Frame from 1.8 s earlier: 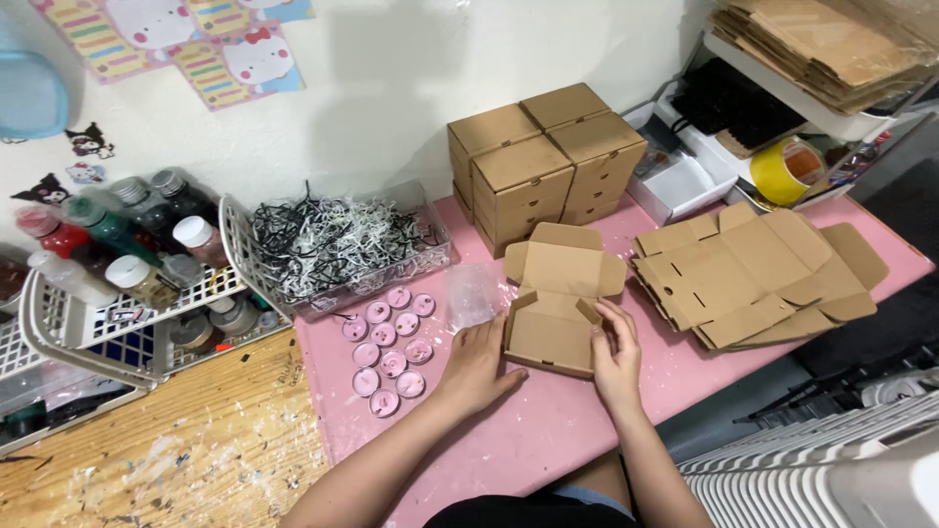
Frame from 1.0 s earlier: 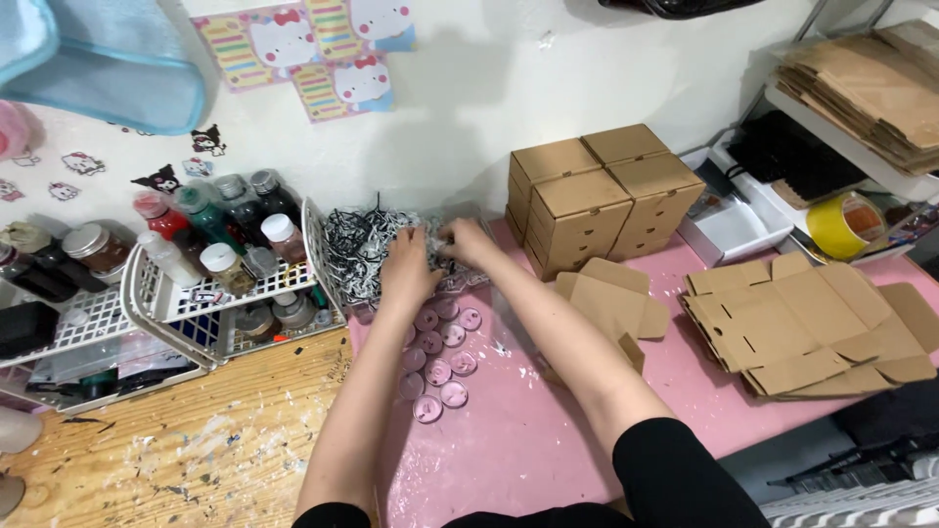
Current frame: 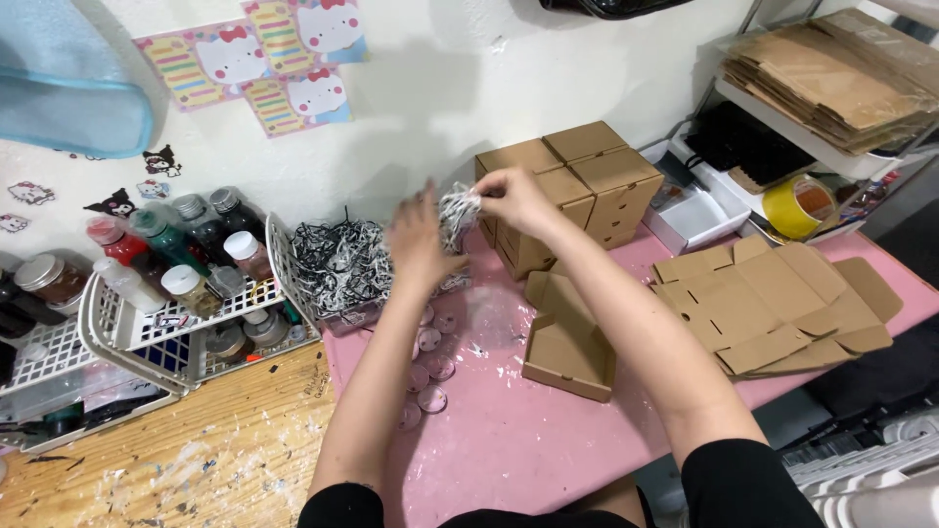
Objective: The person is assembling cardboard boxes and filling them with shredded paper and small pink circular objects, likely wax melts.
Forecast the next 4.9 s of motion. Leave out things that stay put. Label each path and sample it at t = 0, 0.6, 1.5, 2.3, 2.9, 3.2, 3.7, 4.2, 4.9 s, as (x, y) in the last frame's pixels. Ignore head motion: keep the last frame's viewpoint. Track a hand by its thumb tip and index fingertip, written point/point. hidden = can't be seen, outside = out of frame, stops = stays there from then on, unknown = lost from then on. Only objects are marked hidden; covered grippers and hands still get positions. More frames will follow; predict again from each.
brown cardboard box: (569, 345) (569, 345) (569, 345) (569, 345) (580, 322) (578, 324) (576, 322) (588, 319) (590, 321)
bunch of shredded paper: (458, 210) (529, 171) (606, 327) (577, 342) (582, 346) (580, 352) (570, 354) (589, 344) (587, 350)
left hand: (463, 255)/(428, 191) (403, 244)/(400, 238) (453, 262)/(470, 234) (550, 339)/(566, 324) (570, 365)/(564, 347) (568, 377)/(570, 358) (553, 388)/(554, 358) (573, 378)/(570, 337) (568, 377)/(566, 331)
right hand: (477, 201)/(471, 195) (564, 159)/(557, 152) (629, 321)/(614, 313) (600, 341)/(592, 327) (603, 352)/(592, 329) (602, 361)/(587, 342) (575, 343)/(567, 335) (605, 337)/(602, 305) (601, 337)/(584, 323)

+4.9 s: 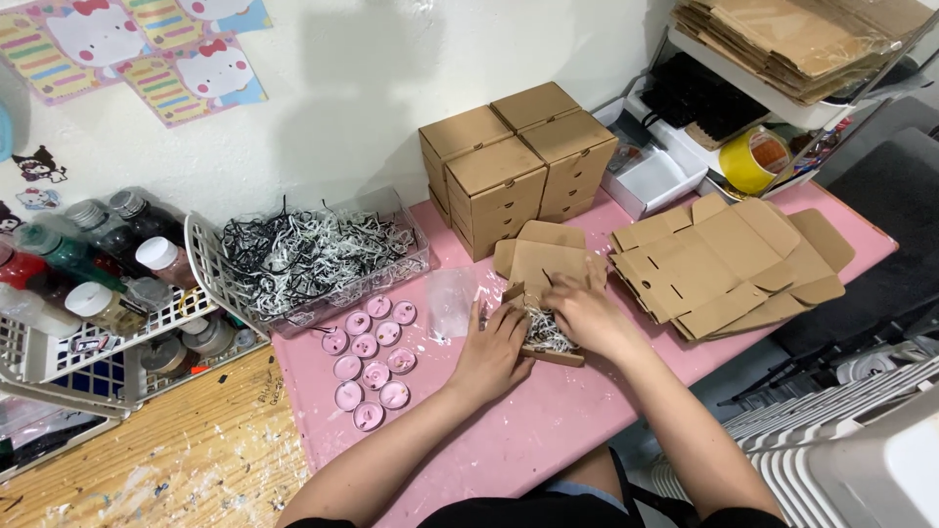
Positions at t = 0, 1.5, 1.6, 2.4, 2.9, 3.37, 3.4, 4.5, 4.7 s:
left hand: (530, 362)/(524, 315) (535, 360)/(539, 314) (538, 362)/(544, 332) (500, 354)/(505, 330) (511, 365)/(517, 334) (403, 322)/(411, 313) (396, 325)/(403, 317) (465, 335)/(457, 320) (460, 331)/(455, 324)
right hand: (560, 318)/(542, 304) (579, 307)/(559, 294) (578, 319)/(566, 301) (584, 310)/(577, 297) (574, 307)/(565, 299) (496, 339)/(487, 315) (479, 352)/(471, 324) (490, 347)/(488, 333) (492, 331)/(488, 318)

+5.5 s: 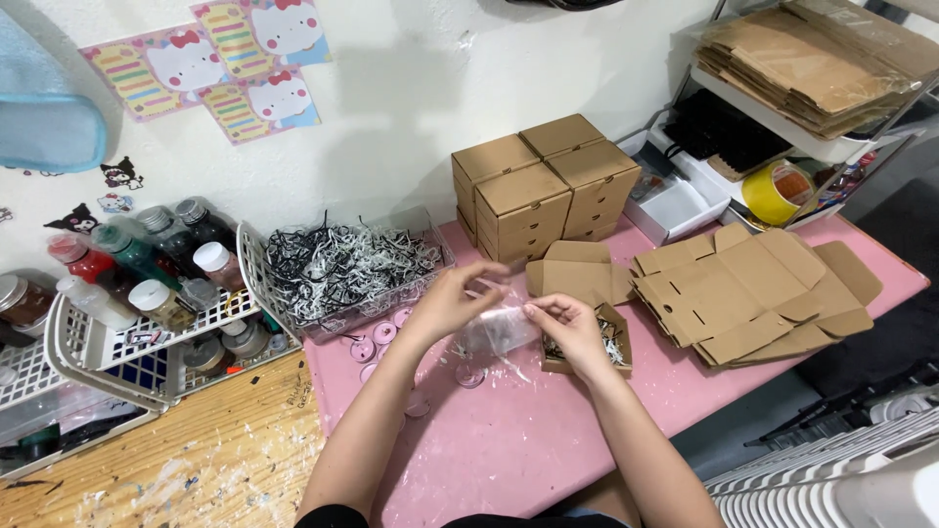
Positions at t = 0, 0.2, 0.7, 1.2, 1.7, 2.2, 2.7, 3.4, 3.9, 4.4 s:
round pink wax melt: (469, 373) (469, 373) (469, 373) (469, 373) (469, 373) (469, 373) (498, 346) (526, 324) (539, 340) (601, 331)
small clear plastic bag: (502, 329) (504, 333) (515, 332) (519, 338) (518, 354) (491, 318) (502, 310) (523, 350) (531, 339) (583, 328)
left hand: (501, 291)/(506, 276) (507, 298)/(510, 293) (525, 323)/(525, 293) (531, 325)/(529, 307) (519, 340)/(517, 326) (486, 292)/(475, 283) (491, 305)/(484, 295) (513, 348)/(517, 337) (535, 324)/(537, 313) (554, 338)/(548, 295)
right hand: (531, 312)/(526, 306) (541, 315)/(542, 288) (538, 330)/(535, 312) (549, 319)/(547, 311) (544, 360)/(551, 338) (507, 361)/(519, 340) (498, 365)/(499, 332) (548, 324)/(519, 298) (556, 333)/(544, 319) (593, 319)/(584, 312)

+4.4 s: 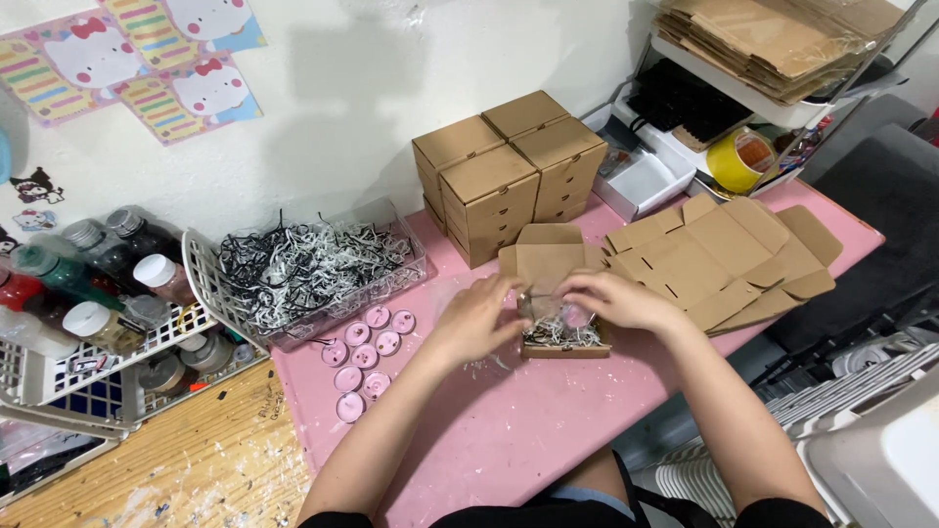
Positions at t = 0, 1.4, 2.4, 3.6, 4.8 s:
brown cardboard box: (559, 301) (547, 302) (549, 301) (552, 327) (534, 322)
bunch of shredded paper: (562, 334) (562, 334) (547, 311) (557, 313) hidden
round pink wax melt: (575, 314) (555, 334) (557, 337) (556, 338) hidden
small clear plastic bag: (558, 312) (545, 329) (545, 332) (546, 338) hidden
left hand: (529, 325)/(520, 282) (531, 358)/(505, 304) (533, 375)/(495, 286) (530, 354)/(499, 295) (490, 319)/(495, 301)
right hand: (567, 302)/(557, 296) (575, 317)/(602, 285) (585, 310)/(575, 302) (597, 314)/(571, 301) (554, 339)/(544, 321)

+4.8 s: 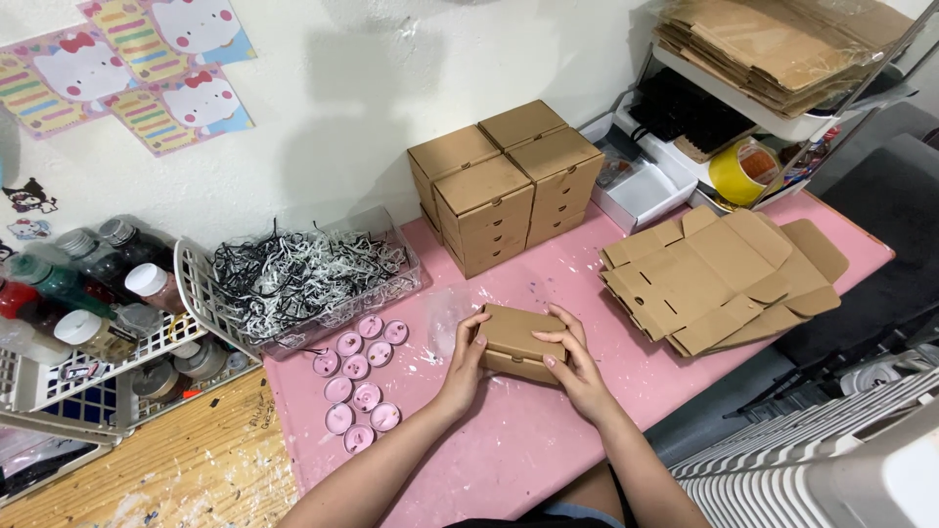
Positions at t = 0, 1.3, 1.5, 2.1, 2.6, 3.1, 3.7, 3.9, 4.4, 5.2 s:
brown cardboard box: (522, 343) (513, 197) (474, 150) (456, 139) stops
brown cardboard box: (697, 273) (697, 273) (697, 273) (697, 273) (702, 270) (722, 261) (574, 290) (542, 301) (534, 331) (535, 353)
left hand: (481, 336)/(487, 317) (480, 248)/(463, 214) (452, 188)/(433, 161) (452, 182)/(412, 143) (600, 338)/(605, 295) (641, 343)/(626, 300) (491, 272)/(515, 257) (479, 323)/(475, 278) (466, 343)/(468, 304) (500, 408)/(486, 313)
right hand: (546, 358)/(536, 339) (555, 224)/(572, 195) (513, 157)/(521, 140) (514, 145)/(511, 116) (631, 314)/(637, 300) (686, 291)/(685, 279) (567, 395)/(560, 382) (534, 433)/(534, 405) (612, 442)/(594, 326) (565, 386)/(571, 328)

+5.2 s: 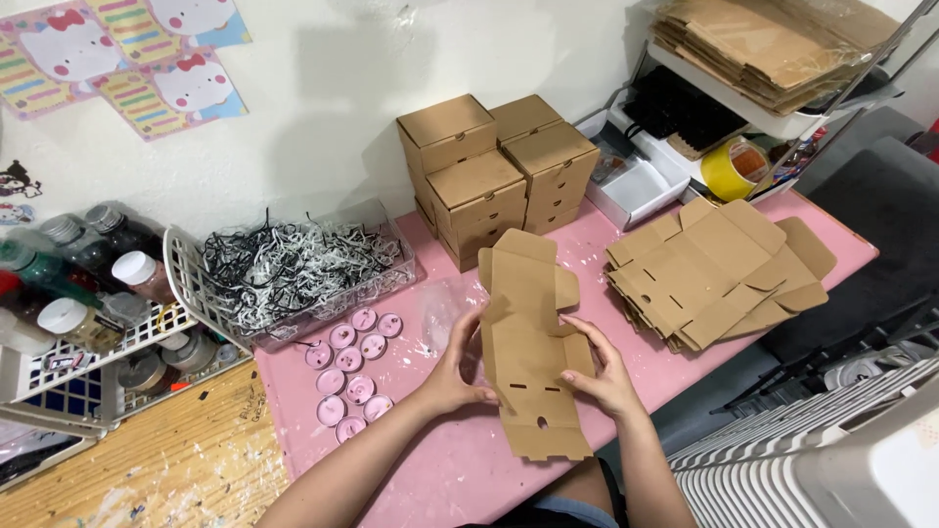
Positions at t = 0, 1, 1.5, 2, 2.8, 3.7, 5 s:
brown cardboard box: (531, 345) (542, 338) (537, 313) (542, 320) (539, 345) (528, 313) (526, 303)
left hand: (497, 399)/(482, 305) (503, 376)/(494, 309) (510, 369)/(503, 343) (518, 374)/(483, 313) (512, 369)/(502, 335) (529, 389)/(499, 314) (364, 298)/(357, 265)
right hand: (560, 378)/(566, 321) (572, 377)/(591, 314) (592, 372)/(587, 332) (570, 367)/(588, 324) (551, 369)/(562, 339) (566, 354)/(578, 300) (403, 292)/(391, 257)

